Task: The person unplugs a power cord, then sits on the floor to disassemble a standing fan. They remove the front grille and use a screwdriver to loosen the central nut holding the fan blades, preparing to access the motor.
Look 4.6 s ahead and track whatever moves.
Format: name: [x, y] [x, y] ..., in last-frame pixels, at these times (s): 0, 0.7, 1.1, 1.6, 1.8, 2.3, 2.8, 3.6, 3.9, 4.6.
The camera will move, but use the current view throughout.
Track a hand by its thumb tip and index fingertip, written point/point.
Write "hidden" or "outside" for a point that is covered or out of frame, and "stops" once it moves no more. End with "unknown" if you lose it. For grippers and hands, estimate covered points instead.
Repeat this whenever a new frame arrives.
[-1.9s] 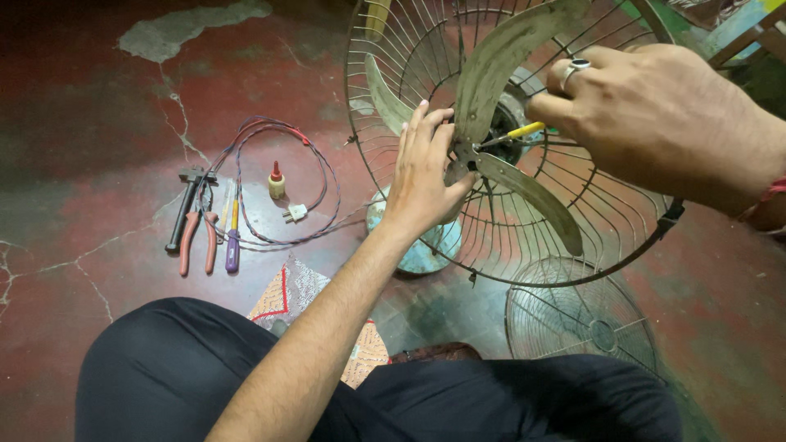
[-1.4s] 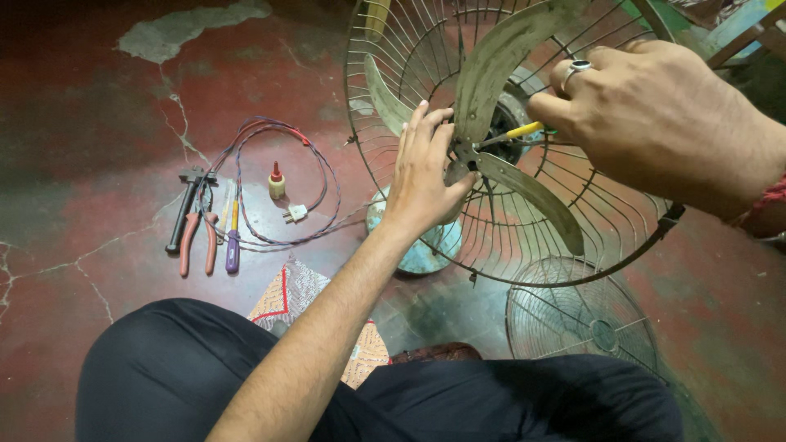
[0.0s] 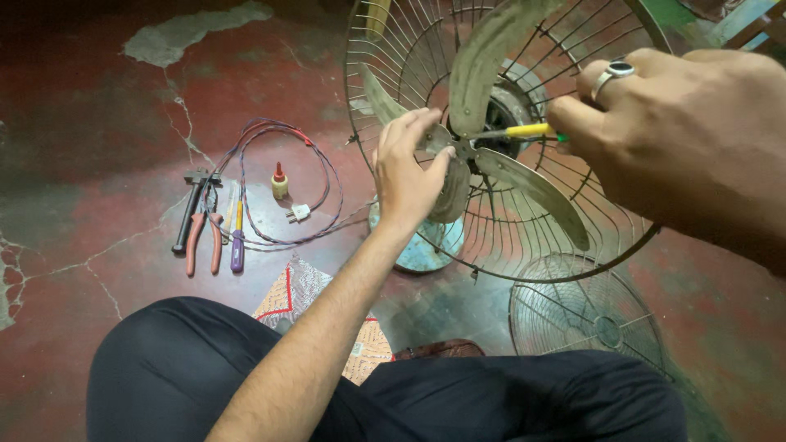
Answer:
yellow and green screwdriver: [528, 130] [524, 160] [521, 152] [513, 117] [514, 122] [519, 122] [499, 116] [508, 108] [509, 110] [501, 112]
left hand: [447, 153]/[434, 112] [445, 151]/[422, 126] [439, 153]/[423, 105] [452, 152]/[429, 135] [460, 161]/[438, 114] [461, 163]/[439, 122] stops
right hand: [585, 130]/[596, 109] [559, 172]/[585, 154] [557, 174]/[580, 146] [555, 124]/[577, 108] [551, 126]/[562, 103] [551, 122]/[582, 106] [543, 103]/[550, 91] [564, 88]/[561, 82] [558, 101]/[552, 82] [541, 108]/[585, 89]

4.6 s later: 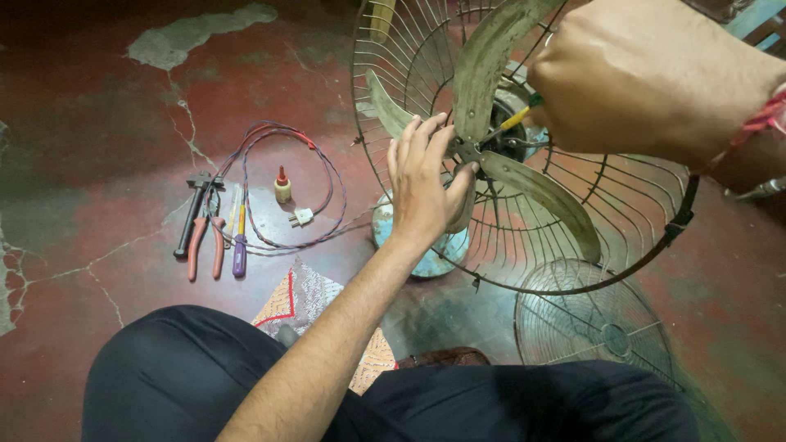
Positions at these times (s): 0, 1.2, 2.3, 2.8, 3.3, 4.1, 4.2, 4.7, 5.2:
right hand: [555, 115]/[600, 96] [557, 98]/[581, 84] [542, 114]/[577, 84] [551, 101]/[580, 73] [555, 104]/[595, 93] [559, 88]/[590, 85] [553, 89]/[577, 84] [559, 92]/[552, 82] [559, 105]/[571, 85]

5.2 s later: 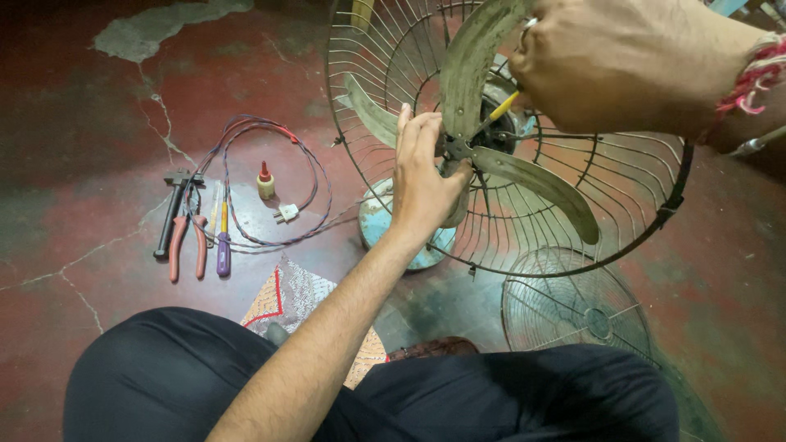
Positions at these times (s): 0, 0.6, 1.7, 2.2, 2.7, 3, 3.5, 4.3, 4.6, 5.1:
yellow and green screwdriver: [505, 106] [505, 107] [512, 134] [516, 148] [526, 148] [533, 147] [543, 147] [511, 162] stops
metal fan blade assembly: [459, 150] [456, 150] [454, 154] [447, 153] [439, 148] [439, 145] [437, 149] [427, 154] stops
left hand: [465, 161]/[443, 116] [461, 165]/[442, 119] [466, 171]/[440, 120] [465, 171]/[436, 121] [463, 171]/[439, 126] [460, 167]/[437, 127] [454, 175]/[427, 124] [448, 178]/[425, 130] stops
right hand: [548, 85]/[559, 64] [551, 79]/[530, 66] [541, 121]/[554, 117] [542, 141]/[549, 133] [521, 126]/[529, 123] [536, 137]/[542, 136] [568, 150]/[574, 147] [523, 172]/[539, 163] stops

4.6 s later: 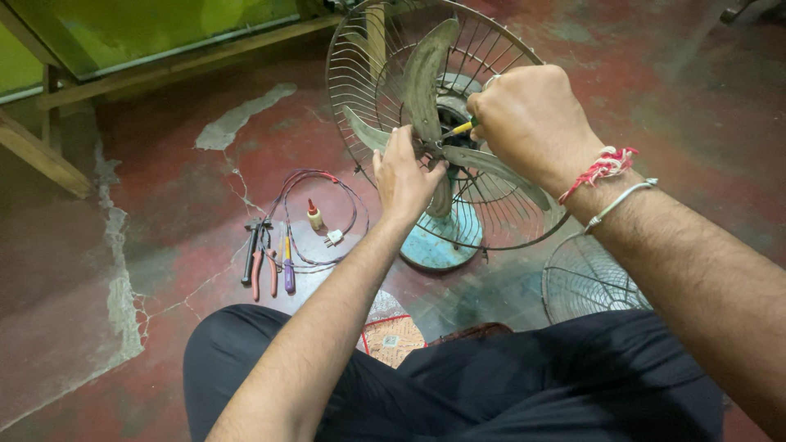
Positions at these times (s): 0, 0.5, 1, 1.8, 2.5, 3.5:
yellow and green screwdriver: [462, 128] [462, 129] [463, 131] [462, 118] [398, 212] [377, 230]
metal fan blade assembly: [434, 150] [435, 151] [437, 154] [435, 154] [440, 124] [440, 124]
left hand: [444, 164]/[413, 128] [445, 167]/[413, 129] [443, 170]/[410, 130] [444, 171]/[409, 131] [375, 201]/[375, 195] [379, 245]/[371, 235]
right hand: [477, 134]/[487, 122] [476, 132]/[485, 121] [477, 136]/[484, 123] [477, 115]/[475, 107] [408, 221]/[413, 212] [382, 241]/[386, 235]

